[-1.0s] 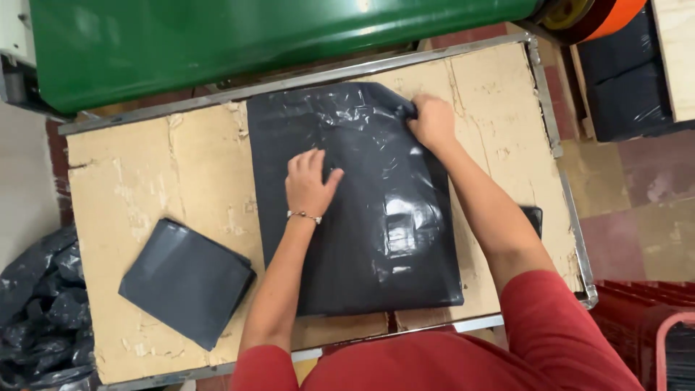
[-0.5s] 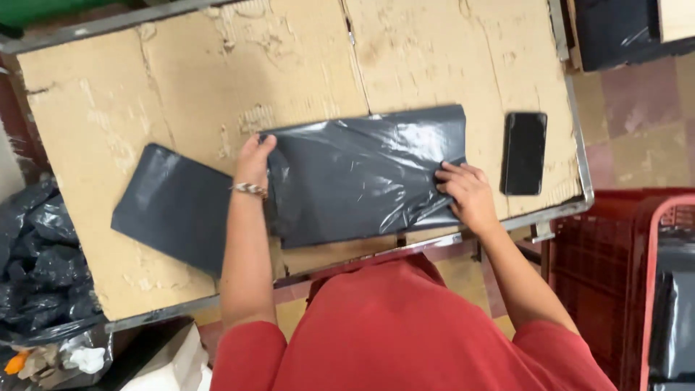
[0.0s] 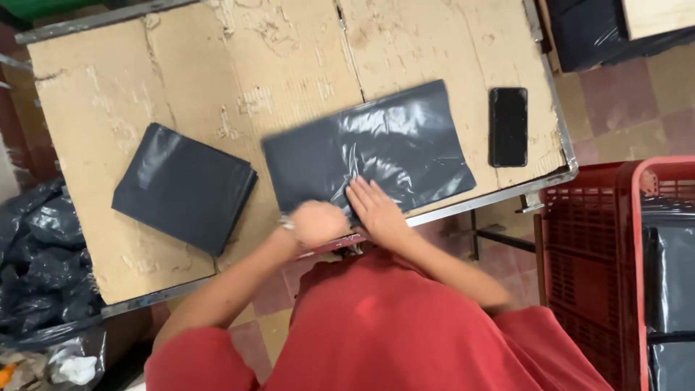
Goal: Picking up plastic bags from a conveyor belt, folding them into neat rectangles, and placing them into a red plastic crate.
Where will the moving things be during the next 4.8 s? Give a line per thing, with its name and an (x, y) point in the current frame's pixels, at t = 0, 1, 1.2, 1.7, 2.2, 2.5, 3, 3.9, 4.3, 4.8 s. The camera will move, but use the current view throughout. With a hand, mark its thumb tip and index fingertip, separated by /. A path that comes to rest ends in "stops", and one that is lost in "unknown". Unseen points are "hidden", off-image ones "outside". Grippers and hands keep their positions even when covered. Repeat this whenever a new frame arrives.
black plastic bag: (367, 155) (414, 170) (238, 171) (205, 194) (340, 215) outside outside hidden hidden hidden
folded black plastic bag: (185, 189) (185, 189) (185, 189) (204, 196) hidden hidden hidden hidden hidden hidden
left hand: (350, 231)/(336, 227) (338, 180)/(341, 154) (166, 171)/(140, 150) (172, 164)/(153, 154) (282, 244)/(263, 221) (406, 269)/(412, 253) (473, 273)/(478, 254) (248, 138)/(245, 133) (159, 32)/(162, 40) (114, 15)/(148, 15)
right hand: (363, 229)/(351, 192) (416, 173)/(425, 165) (297, 180)/(302, 165) (239, 191)/(260, 148) (395, 247)/(398, 224) outside outside (369, 120)/(369, 109) (316, 5)/(322, 5) outside

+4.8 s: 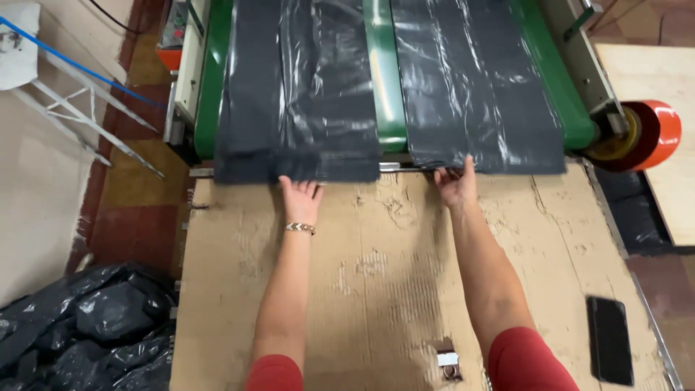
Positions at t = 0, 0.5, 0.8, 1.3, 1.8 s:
long black plastic bag: (299, 92) (307, 231) (309, 305) (306, 315) outside
long black plastic bag: (476, 87) (503, 209) stops
left hand: (280, 175)/(300, 175) (285, 325)/(291, 330) outside outside/(281, 373) outside
right hand: (467, 156)/(454, 168) (456, 329)/(423, 326) (397, 339)/(397, 322) (380, 337)/(379, 319) outside

